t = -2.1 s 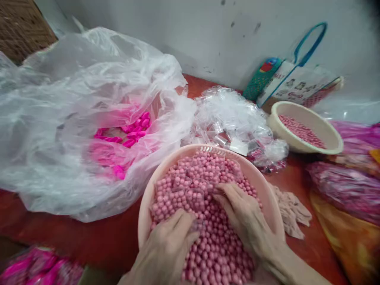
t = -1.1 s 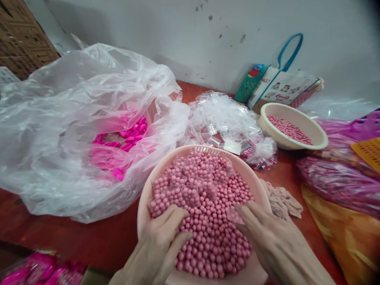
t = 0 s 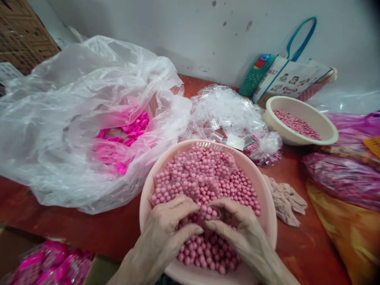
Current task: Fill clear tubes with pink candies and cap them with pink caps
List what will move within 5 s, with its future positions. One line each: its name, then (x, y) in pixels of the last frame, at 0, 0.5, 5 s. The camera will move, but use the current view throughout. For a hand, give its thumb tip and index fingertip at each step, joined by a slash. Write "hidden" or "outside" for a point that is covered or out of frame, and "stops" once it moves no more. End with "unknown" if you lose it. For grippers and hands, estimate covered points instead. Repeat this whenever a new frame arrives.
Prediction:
clear plastic tube: (207, 213) (201, 223) hidden
left hand: (197, 226)/(203, 212) (196, 237)/(206, 223) (280, 274)/(280, 238)
right hand: (206, 222)/(205, 211) (208, 212)/(196, 210) (285, 189)/(264, 183)

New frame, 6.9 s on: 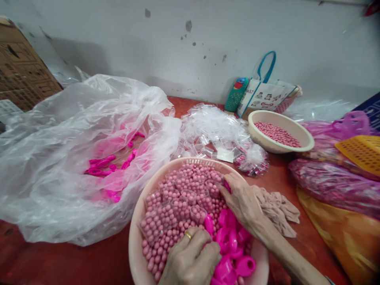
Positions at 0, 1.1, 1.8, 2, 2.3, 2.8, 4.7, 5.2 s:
bunch of pink caps: (230, 247) (221, 263) stops
clear tube of pink candies: hidden (194, 209) (209, 238) (208, 240) (205, 235) (203, 234) (204, 245) (206, 247)
pink flip cap: hidden hidden (235, 228) (232, 226) (206, 217) (207, 220) (212, 237) (214, 237)
left hand: (212, 253)/(221, 255) (195, 211)/(200, 204) (217, 248)/(222, 246) (215, 249)/(223, 243) (205, 248)/(204, 220) (199, 248)/(194, 217) (210, 248)/(221, 258) (214, 253)/(223, 263)
right hand: (223, 186)/(222, 188) (220, 189)/(213, 187) (237, 212)/(232, 206) (240, 197)/(243, 197) (216, 210)/(217, 217) (221, 225)/(216, 218) (229, 245)/(205, 226) (214, 245)/(198, 233)

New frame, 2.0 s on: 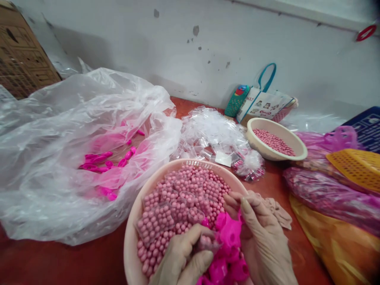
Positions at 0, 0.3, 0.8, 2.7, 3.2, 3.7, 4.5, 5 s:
clear tube of pink candies: (206, 241) (203, 236) (201, 235) (202, 246) (204, 248) (199, 241) (193, 232) (191, 230)
pink flip cap: (230, 228) (206, 218) (207, 221) (211, 238) (213, 238) (211, 235) (203, 227) (203, 222)
left hand: (213, 251)/(221, 245) (202, 249)/(202, 221) (196, 249)/(192, 217) (208, 249)/(219, 259) (213, 254)/(221, 264) (206, 242)/(216, 255) (203, 233)/(211, 228) (197, 226)/(201, 217)
right hand: (240, 200)/(242, 200) (215, 212)/(216, 218) (220, 227)/(216, 219) (227, 247)/(205, 227) (215, 246)/(198, 234) unknown

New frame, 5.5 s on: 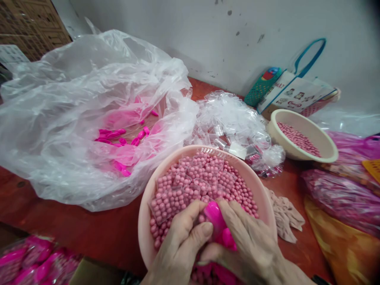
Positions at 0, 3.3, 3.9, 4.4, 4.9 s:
left hand: (207, 223)/(204, 204) outside outside unknown

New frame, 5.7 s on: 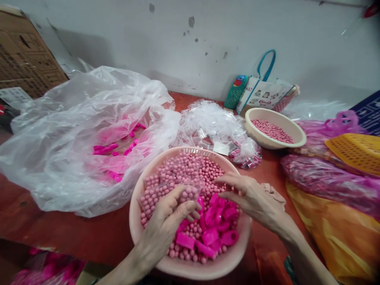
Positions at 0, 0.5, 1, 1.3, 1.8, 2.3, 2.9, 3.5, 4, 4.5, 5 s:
clear tube of pink candies: (188, 195) (182, 204) (185, 209) (182, 209) (177, 215) (175, 222) (176, 220) (175, 218) (177, 214) (174, 212) (170, 212)
pink flip cap: hidden hidden (204, 191) (193, 194) (183, 203) (183, 208) (186, 207) (185, 208) (185, 206) (183, 203) (178, 204)
left hand: (194, 199)/(195, 191) (188, 209)/(191, 206) (189, 216)/(194, 213) (186, 214)/(190, 216) (183, 211)/(189, 217) (180, 212)/(184, 226) (182, 214)/(185, 224) (182, 214)/(184, 225) (184, 215)/(184, 223) (178, 213)/(183, 197) (176, 210)/(180, 195)
right hand: (217, 194)/(211, 189) (220, 206)/(213, 202) (203, 204)/(201, 190) (193, 196)/(198, 189) (187, 206)/(188, 199) (198, 213)/(187, 210) (197, 219)/(188, 214) (203, 222)/(190, 214) (190, 219)/(185, 193) (181, 221)/(182, 189) (170, 225)/(175, 194)

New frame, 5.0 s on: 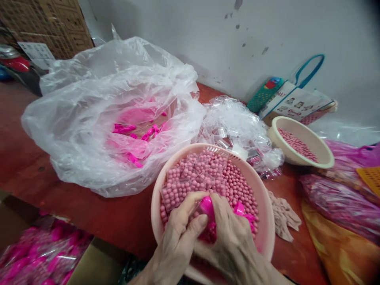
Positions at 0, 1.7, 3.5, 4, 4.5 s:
clear tube of pink candies: hidden (234, 195) (206, 217) stops
left hand: (206, 214)/(208, 196) (217, 231)/(212, 199) (209, 223)/(209, 201) (211, 222)/(215, 207) (213, 224)/(217, 221)
right hand: (197, 227)/(206, 195) (235, 198)/(237, 196) (233, 212)/(218, 201) (238, 222)/(225, 207) (232, 222)/(222, 213)

